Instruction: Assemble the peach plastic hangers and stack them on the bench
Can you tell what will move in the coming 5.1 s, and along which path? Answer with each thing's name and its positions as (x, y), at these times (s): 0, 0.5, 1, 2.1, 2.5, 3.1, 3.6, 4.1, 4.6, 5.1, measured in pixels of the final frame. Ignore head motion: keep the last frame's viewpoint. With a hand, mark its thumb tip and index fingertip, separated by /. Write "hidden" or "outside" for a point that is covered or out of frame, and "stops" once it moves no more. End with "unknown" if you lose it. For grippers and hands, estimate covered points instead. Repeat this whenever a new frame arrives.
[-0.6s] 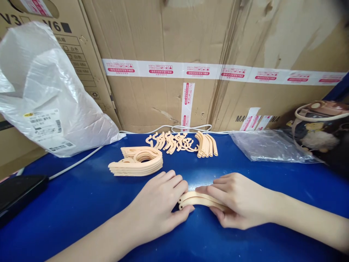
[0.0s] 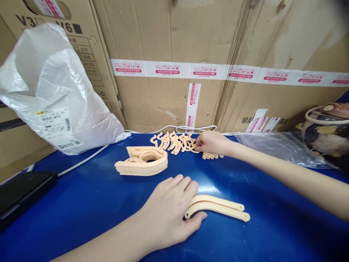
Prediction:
long peach hanger arm: (215, 200) (215, 200) (218, 200) (223, 201) stops
peach hanger hook: (194, 148) (211, 152) (215, 176) (216, 179) (216, 177) (217, 178) (220, 180) (220, 184) stops
small notched peach hanger extension: hidden hidden hidden hidden hidden (172, 136) (205, 179) (206, 176) (198, 173) (197, 171)
small notched peach hanger extension: hidden hidden hidden hidden hidden (174, 133) (210, 161) (203, 169) (201, 168) (199, 168)
left hand: (201, 212)/(193, 204) (200, 208)/(194, 206) (199, 209)/(194, 207) (170, 129)/(159, 134) (173, 138)/(168, 138) (182, 128)/(176, 131) (218, 164)/(219, 152) (208, 186)/(207, 172) (191, 176)/(197, 170) (184, 177)/(190, 177)
right hand: (195, 148)/(198, 149) (215, 164)/(216, 167) (222, 184)/(225, 188) (224, 175)/(228, 183) (225, 175)/(228, 184) (226, 176)/(229, 184) (228, 172)/(223, 170) (213, 170)/(213, 172) (208, 170)/(203, 169) (209, 166)/(205, 165)

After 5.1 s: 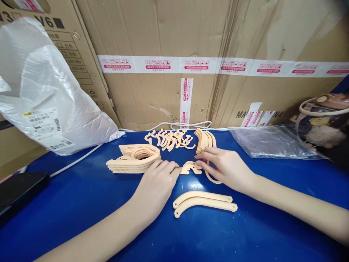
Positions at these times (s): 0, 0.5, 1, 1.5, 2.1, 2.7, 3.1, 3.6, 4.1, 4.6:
long peach hanger arm: (205, 202) (205, 202) (205, 202) (211, 210) (175, 187) (177, 198) (178, 192) (183, 176) (189, 182) (190, 184)
peach hanger hook: (210, 178) (220, 185) (204, 160) (208, 161) (206, 162) (207, 165) (207, 163) (206, 156) (205, 156) (206, 159)
left hand: (175, 173)/(181, 172) (177, 172)/(181, 170) (192, 208)/(184, 207) (197, 196)/(192, 195) (185, 190)/(175, 200) (190, 201)/(184, 201) (189, 200)/(181, 195) (187, 183)/(188, 185) (190, 188)/(198, 191) (189, 192)/(197, 184)
right hand: (200, 161)/(197, 160) (219, 172)/(217, 174) (200, 170)/(203, 173) (202, 173)/(205, 170) (201, 176)/(203, 170) (200, 178)/(203, 173) (202, 177)/(202, 171) (203, 168)/(200, 159) (204, 167)/(199, 158) (204, 170)/(202, 162)

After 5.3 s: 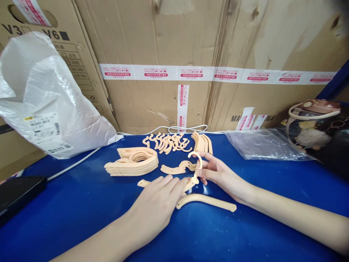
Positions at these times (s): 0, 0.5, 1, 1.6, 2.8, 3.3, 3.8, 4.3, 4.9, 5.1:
long peach hanger arm: (187, 186) (187, 188) (187, 190) (188, 189) (191, 186) (173, 198) (160, 211) (159, 210) (160, 210) (161, 208)
long peach hanger arm: (207, 199) (207, 199) (207, 199) (207, 199) (207, 199) (190, 200) (196, 185) stops
peach hanger hook: (200, 162) (201, 162) (200, 162) (200, 165) (206, 163) (193, 160) (185, 158) (186, 159) (188, 161) (189, 162)
left hand: (178, 191)/(190, 182) (185, 195)/(190, 182) (187, 195)/(196, 178) (182, 194)/(195, 180) (195, 184)/(189, 191) (191, 182)/(188, 191) (190, 178)/(187, 179) (188, 178)/(189, 177) (190, 181)/(189, 181) (190, 179)/(190, 178)
right hand: (195, 173)/(192, 157) (194, 172)/(190, 152) (196, 173)/(190, 152) (197, 175)/(190, 154) (198, 176)/(195, 154) (193, 199)/(194, 186) (202, 184)/(197, 191) (196, 191)/(196, 192) (197, 193)/(195, 191) (198, 192)/(192, 188)

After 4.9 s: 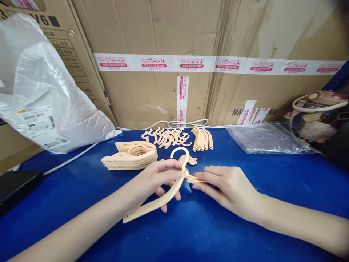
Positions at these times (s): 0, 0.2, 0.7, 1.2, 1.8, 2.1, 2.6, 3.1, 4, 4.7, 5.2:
long peach hanger arm: (157, 203) (158, 201) (158, 203) (156, 210) (156, 206) (157, 208) (171, 189) (172, 185) (201, 182) (209, 181) (200, 175)
long peach hanger arm: (197, 180) (197, 179) (197, 179) (196, 183) (195, 182) (195, 182) (203, 177) (197, 157) (202, 154) (206, 157) (202, 157)
peach hanger hook: (187, 154) (188, 154) (188, 155) (186, 155) (187, 155) (188, 156) (196, 159) (191, 151) (201, 164) (209, 167) (205, 165)
small notched peach hanger extension: (180, 161) (180, 161) (180, 161) (180, 161) (180, 161) (180, 161) (180, 161) (180, 161) (180, 161) (183, 169) (176, 171)
left hand: (189, 173)/(188, 173) (188, 171)/(189, 170) (189, 173)/(188, 172) (189, 179)/(184, 179) (190, 178)/(187, 179) (191, 180)/(187, 182) (190, 182)/(189, 185) (188, 182)/(189, 180) (188, 188)/(196, 171) (177, 183)/(186, 168) (166, 178)/(182, 166)
right hand: (197, 185)/(194, 184) (197, 185)/(192, 182) (197, 183)/(192, 180) (197, 189)/(188, 179) (197, 188)/(188, 183) (196, 188)/(187, 184) (196, 183)/(199, 183) (197, 177)/(201, 169) (210, 164)/(207, 168) (217, 164)/(213, 167) (204, 170)/(205, 171)

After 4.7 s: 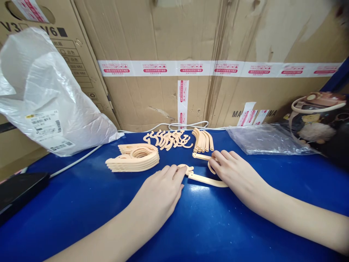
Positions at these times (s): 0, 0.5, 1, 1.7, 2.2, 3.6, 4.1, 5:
long peach hanger arm: (210, 181) (201, 175) (196, 183) (207, 182) (201, 185) (202, 185) (204, 186) (204, 192)
long peach hanger arm: (207, 158) (203, 158) (206, 159) (213, 152) (211, 154) (209, 160) (209, 161) (208, 164)
peach hanger hook: (210, 168) (207, 166) (202, 163) (208, 160) (205, 163) (203, 167) (203, 167) (203, 171)
small notched peach hanger extension: (185, 170) (179, 172) (183, 170) (185, 176) (184, 184) (185, 188) (184, 188) (187, 192)
left hand: (179, 183)/(187, 169) (169, 178)/(184, 167) (175, 170)/(182, 158) (185, 178)/(184, 187) (192, 191)/(185, 191) (186, 188)/(182, 184) (187, 188)/(180, 185) (187, 194)/(181, 195)
right hand: (218, 165)/(214, 168) (205, 171)/(207, 172) (200, 186)/(200, 188) (203, 186)/(201, 182) (200, 190)/(197, 184) (199, 190)/(201, 192) (200, 190)/(202, 193) (201, 198)/(200, 199)

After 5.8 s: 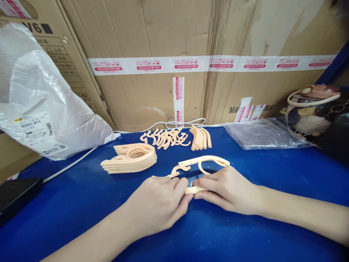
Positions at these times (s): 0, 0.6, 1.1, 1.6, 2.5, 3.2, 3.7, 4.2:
long peach hanger arm: (199, 190) (202, 178) (205, 192) (206, 187) (203, 189) (206, 190) (214, 211) (219, 233)
long peach hanger arm: (205, 158) (201, 147) (195, 154) (198, 149) (198, 143) (191, 164) (203, 183) (214, 197)
peach hanger hook: (200, 167) (195, 153) (192, 162) (195, 157) (193, 149) (188, 172) (191, 185) (199, 195)
small notched peach hanger extension: (185, 191) (180, 183) (181, 203) (184, 162) (195, 172) (195, 182) (181, 189) (187, 192)
left hand: (190, 195)/(181, 198) (183, 186)/(176, 191) (177, 209)/(176, 212) (174, 195)/(190, 197) (188, 203)/(200, 196) (182, 207)/(210, 201) (187, 217)/(213, 212) (187, 223)/(215, 230)
right hand: (197, 195)/(196, 194) (208, 155)/(206, 160) (203, 162)/(199, 164) (209, 159)/(201, 161) (205, 154)/(199, 156) (203, 172)/(198, 175) (198, 168)/(187, 167) (194, 163)/(192, 165)

